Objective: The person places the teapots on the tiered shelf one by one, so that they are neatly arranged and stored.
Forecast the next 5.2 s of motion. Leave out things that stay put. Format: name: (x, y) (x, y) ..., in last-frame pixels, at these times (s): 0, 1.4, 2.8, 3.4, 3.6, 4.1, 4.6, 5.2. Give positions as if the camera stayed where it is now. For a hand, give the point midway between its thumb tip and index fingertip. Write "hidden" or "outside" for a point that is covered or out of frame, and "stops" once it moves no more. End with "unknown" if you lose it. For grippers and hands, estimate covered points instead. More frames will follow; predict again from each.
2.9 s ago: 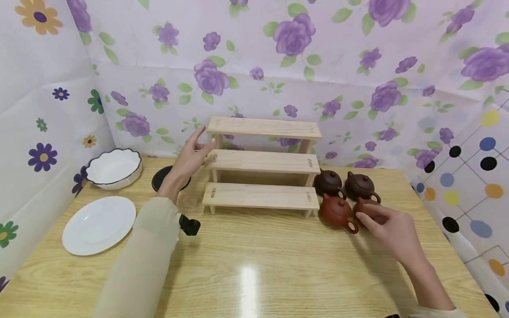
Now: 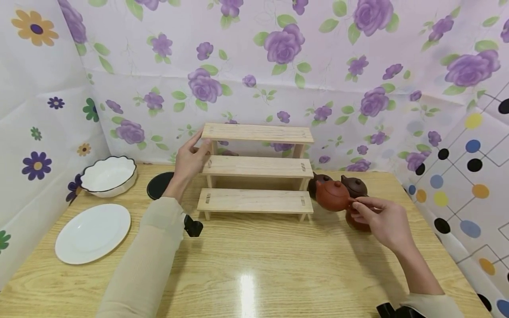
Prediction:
round red clay teapot: (332, 196) (297, 155) (256, 127) (239, 124) (234, 124) (225, 122) stops
right hand: (348, 200) (315, 157) (274, 128) (256, 123) (252, 122) (241, 121) stops

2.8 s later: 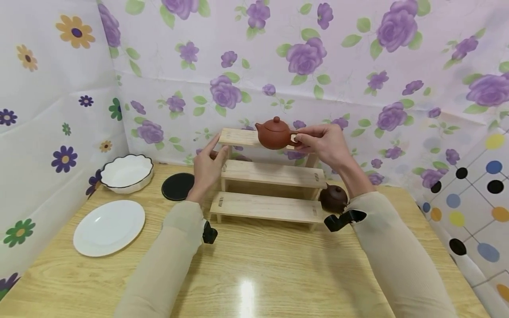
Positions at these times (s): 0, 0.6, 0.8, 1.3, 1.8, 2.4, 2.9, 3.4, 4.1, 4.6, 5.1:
round red clay teapot: (274, 134) (256, 130) (251, 130) (242, 128) stops
right hand: (291, 136) (273, 130) (269, 129) (259, 127) (259, 126) (257, 128) (257, 128) (283, 123) (371, 174) (395, 218) (392, 233)

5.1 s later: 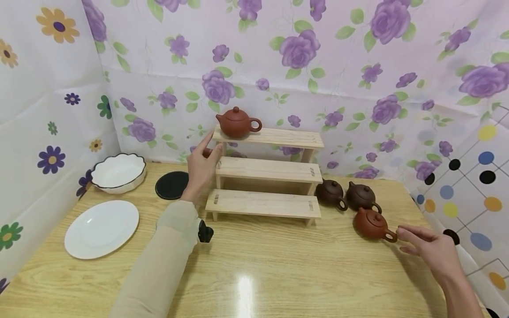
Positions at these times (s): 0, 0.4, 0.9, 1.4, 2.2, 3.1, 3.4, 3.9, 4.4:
flat-lidded red clay teapot: (371, 224) (371, 224) (371, 224) (371, 224) (373, 213) (355, 187) (349, 180) (338, 164) (329, 148)
right hand: (387, 227) (383, 233) (380, 232) (381, 232) (387, 217) (371, 191) (365, 182) (355, 165) (345, 149)

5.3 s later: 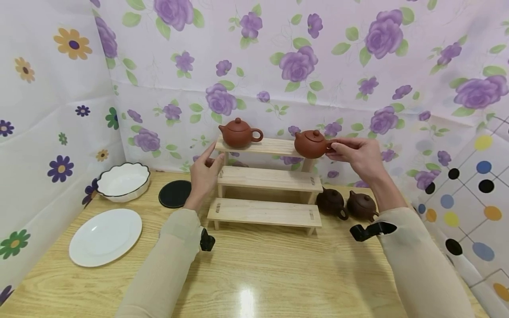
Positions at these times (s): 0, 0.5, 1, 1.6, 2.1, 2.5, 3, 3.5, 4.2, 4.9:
flat-lidded red clay teapot: (311, 144) (303, 140) (300, 140) stops
left hand: (218, 147) (218, 147) (218, 147) (219, 147) (219, 147) (219, 147) (218, 147) (213, 150) (216, 173) (216, 175)
right hand: (325, 143) (317, 138) (315, 137) (312, 136) (312, 136) (311, 137) (316, 133) (346, 136) (357, 187) (344, 202)

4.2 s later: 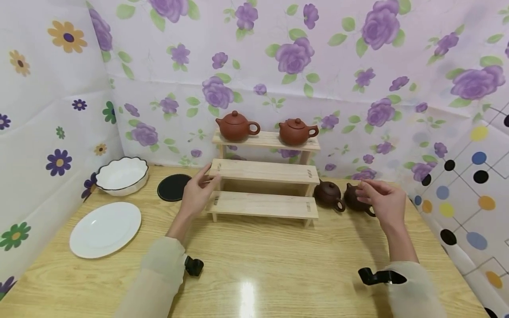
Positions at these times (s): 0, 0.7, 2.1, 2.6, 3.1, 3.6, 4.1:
dark brown clay teapot: (327, 194) (327, 194) (327, 193) (328, 192) (332, 186) (336, 180) (334, 173)
right hand: (353, 180) (341, 195) (335, 201) (336, 200) (342, 193) (347, 187) (347, 180)

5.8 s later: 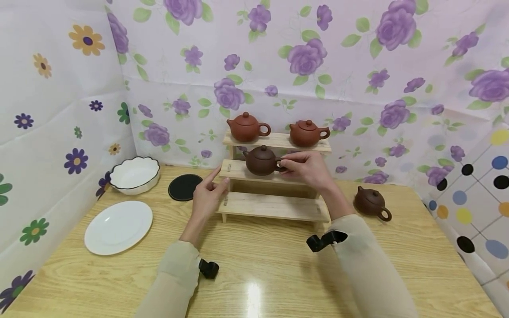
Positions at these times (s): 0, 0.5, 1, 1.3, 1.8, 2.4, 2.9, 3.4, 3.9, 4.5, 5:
dark brown clay teapot: (261, 162) (251, 161) (247, 160) stops
right hand: (277, 161) (267, 160) (263, 160) (262, 160) (261, 160) (261, 160) (261, 160) (264, 157) (315, 156) (367, 176) (385, 197)

